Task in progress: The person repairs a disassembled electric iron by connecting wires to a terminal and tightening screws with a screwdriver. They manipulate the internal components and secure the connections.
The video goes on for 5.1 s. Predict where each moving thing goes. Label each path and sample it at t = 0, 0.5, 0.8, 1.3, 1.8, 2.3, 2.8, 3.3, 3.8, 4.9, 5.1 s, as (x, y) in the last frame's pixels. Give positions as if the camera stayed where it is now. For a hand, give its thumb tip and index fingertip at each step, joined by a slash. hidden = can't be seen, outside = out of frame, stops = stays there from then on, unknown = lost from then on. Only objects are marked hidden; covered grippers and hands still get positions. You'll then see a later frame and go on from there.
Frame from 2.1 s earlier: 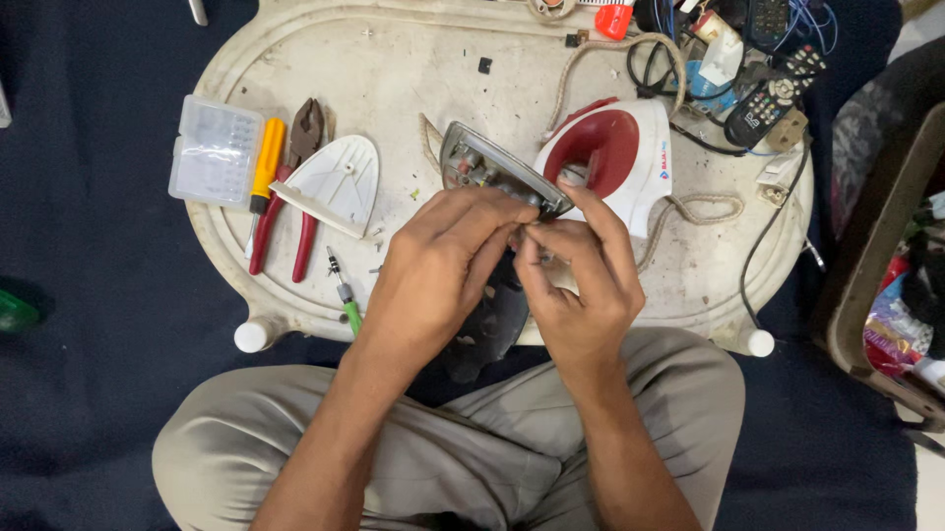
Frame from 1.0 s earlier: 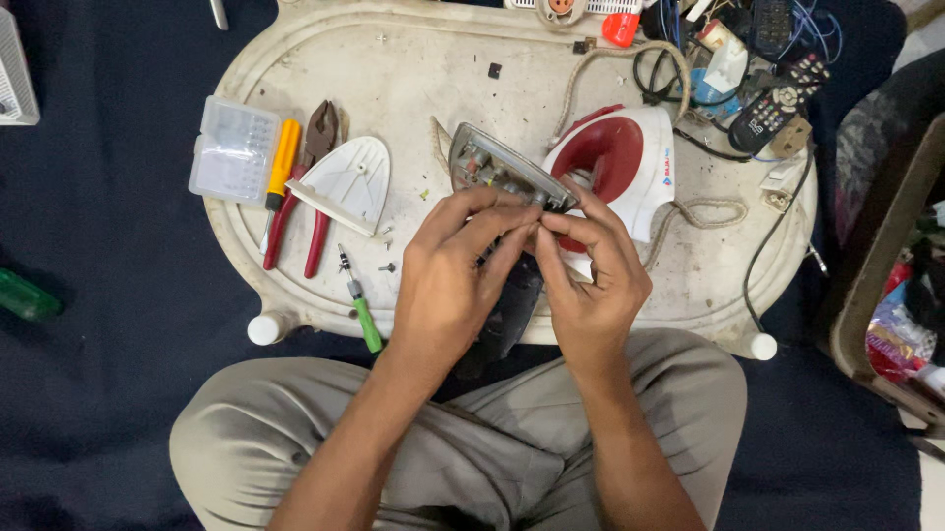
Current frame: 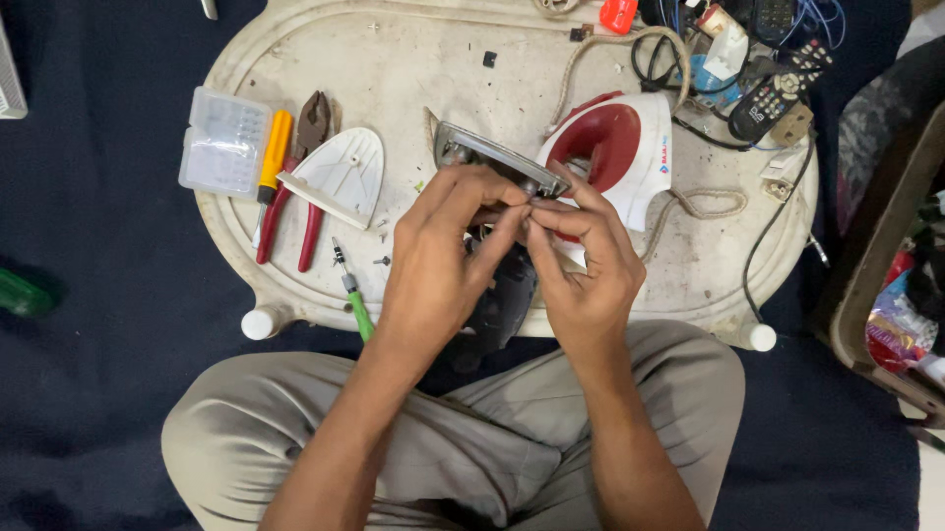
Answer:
metal iron soleplate assembly with wiring: (498, 165) (496, 164) (494, 165) (493, 166) (493, 168) (490, 164) (493, 163) (490, 160) (486, 158) (475, 170) (474, 171)
left hand: (519, 213)/(510, 193) (512, 214)/(511, 186) (514, 215)/(507, 186) (513, 215)/(508, 191) (499, 212)/(505, 189) (480, 206)/(480, 179) (492, 229)/(488, 209) (498, 226)/(494, 206) (497, 223)/(491, 203) (498, 227)/(482, 208) (494, 226)/(479, 208)
right hand: (532, 222)/(542, 212) (528, 222)/(538, 210) (527, 220)/(539, 208) (527, 221)/(539, 212) (530, 226)/(540, 216) (530, 222)/(538, 212) (533, 218)/(546, 206) (533, 215)/(542, 203) (531, 211)/(540, 198) (526, 222)/(519, 209) (525, 221)/(519, 213)

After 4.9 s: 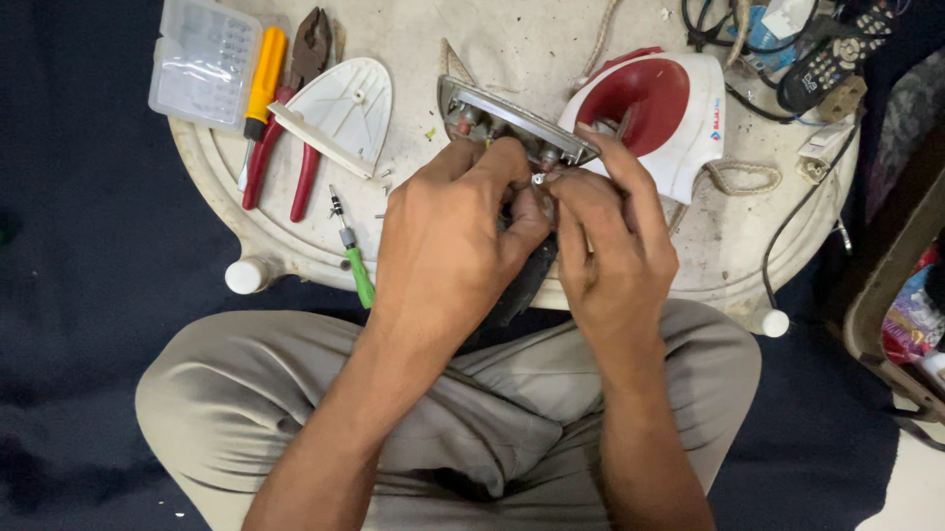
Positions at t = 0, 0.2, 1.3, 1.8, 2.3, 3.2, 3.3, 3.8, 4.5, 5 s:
metal iron soleplate assembly with wiring: (514, 125) (511, 127) (513, 129) (513, 126) (515, 122) (512, 117) (511, 120) (507, 121) (500, 126) (495, 130)
left hand: (537, 198)/(521, 174) (531, 197)/(515, 174) (511, 189)/(510, 152) (521, 196)/(520, 161) (512, 191)/(507, 157) (518, 194)/(508, 161) (519, 197)/(507, 164) (524, 200)/(504, 165) (518, 201)/(489, 161) (520, 202)/(498, 165)
right hand: (563, 193)/(560, 177) (562, 191)/(559, 181) (552, 196)/(564, 183) (549, 198)/(562, 186) (549, 197)/(563, 185) (546, 195)/(558, 184) (547, 194)/(559, 182) (551, 193)/(556, 183) (541, 193)/(553, 181) (540, 194)/(550, 178)

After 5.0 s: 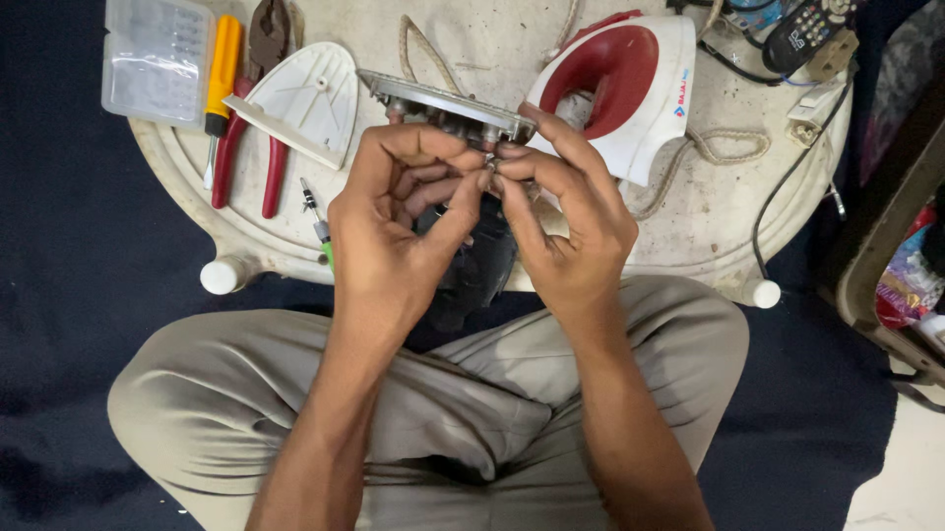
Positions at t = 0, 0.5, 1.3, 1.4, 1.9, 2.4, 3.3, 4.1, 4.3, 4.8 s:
metal iron soleplate assembly with wiring: (446, 109) (443, 108) (442, 106) (441, 106) (436, 125) (438, 134) (459, 126) stops
left hand: (478, 184)/(450, 146) (477, 181)/(449, 142) (487, 179)/(454, 149) (486, 183)/(453, 153) (485, 183)/(469, 154) (486, 192)/(467, 163) (482, 200)/(474, 166) (480, 195)/(477, 171) (485, 196)/(477, 168) (490, 196)/(476, 158)
right hand: (501, 174)/(509, 157) (503, 178)/(510, 165) (505, 173)/(513, 159) (504, 174)/(512, 157) (508, 173)/(515, 157) (513, 172)/(522, 160) (529, 154)/(543, 139) stops

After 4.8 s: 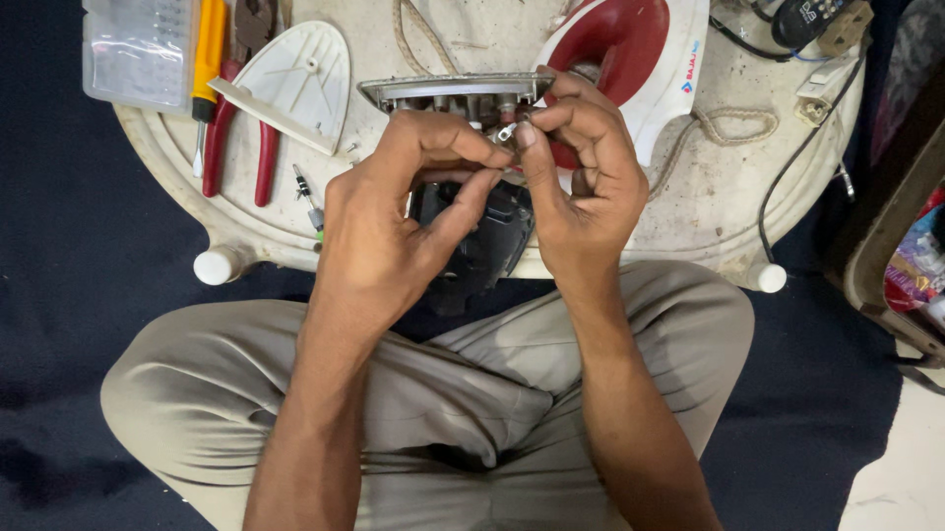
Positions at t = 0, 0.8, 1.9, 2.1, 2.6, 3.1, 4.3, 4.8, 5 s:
metal iron soleplate assembly with wiring: (455, 99) (455, 97) (438, 105) (432, 106) (433, 107) (425, 121) (427, 109) stops
left hand: (489, 178)/(474, 138) (488, 177)/(455, 142) (490, 177)/(432, 150) (489, 182)/(432, 152) (498, 176)/(446, 160) (492, 177)/(461, 128) (484, 178)/(483, 146) stops
right hand: (529, 137)/(542, 116) (525, 139)/(540, 122) (514, 163)/(522, 141) (514, 170)/(518, 154) (513, 173)/(515, 157) (512, 176)/(513, 157) (505, 174)/(511, 151) (499, 163)/(508, 147) (501, 165)/(507, 148)

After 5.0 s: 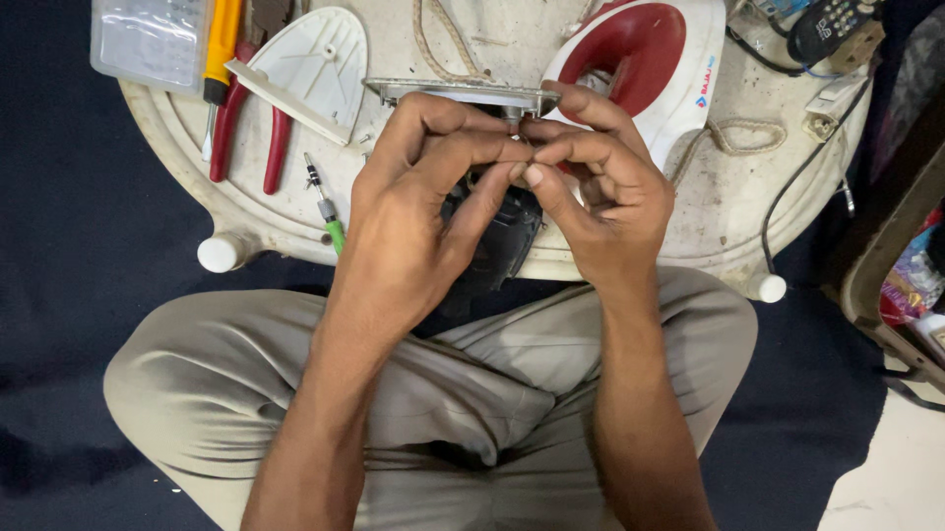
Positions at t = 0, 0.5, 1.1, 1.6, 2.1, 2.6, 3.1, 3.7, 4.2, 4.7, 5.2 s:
metal iron soleplate assembly with wiring: (462, 100) (460, 101) (468, 103) (470, 102) (471, 99) (478, 100) (473, 115) (487, 124) (498, 137) (511, 129) (522, 128)
left hand: (513, 173)/(516, 149) (516, 182)/(513, 158) (512, 176)/(508, 143) (512, 166)/(504, 135) (513, 162)/(499, 129) (522, 170)/(513, 137) (518, 159)/(501, 97) (512, 160)/(530, 107) (518, 153)/(535, 109) (533, 148)/(522, 121) (550, 146)/(539, 125)
right hand: (525, 164)/(532, 148) (528, 172)/(535, 149) (537, 166)/(544, 150) (533, 163)/(541, 143) (537, 174)/(540, 156) (547, 164)/(550, 153) (557, 156)/(563, 144) (563, 162)/(570, 145) (575, 161)/(570, 139) (583, 169)/(583, 149) (584, 167)/(593, 145)

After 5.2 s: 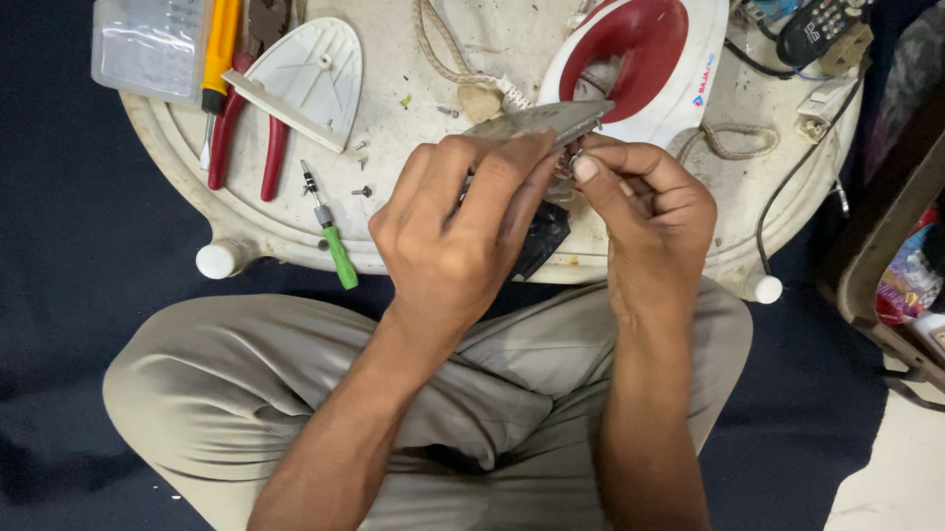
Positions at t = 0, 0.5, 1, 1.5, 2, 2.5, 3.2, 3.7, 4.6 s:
left hand: (553, 150)/(542, 129) (554, 155)/(544, 135) (558, 151)/(552, 131) (555, 152)/(545, 131) (552, 148)/(543, 126) (550, 145)/(541, 122) (568, 190)/(580, 155) (551, 189)/(572, 154) (545, 178)/(561, 144)
right hand: (585, 170)/(594, 148) (589, 168)/(591, 161) (591, 168)/(590, 166) (584, 174)/(592, 149) (573, 172)/(592, 153) (590, 167)/(593, 146) (596, 163)/(602, 148) (592, 155)/(601, 134) (570, 158)/(587, 127)

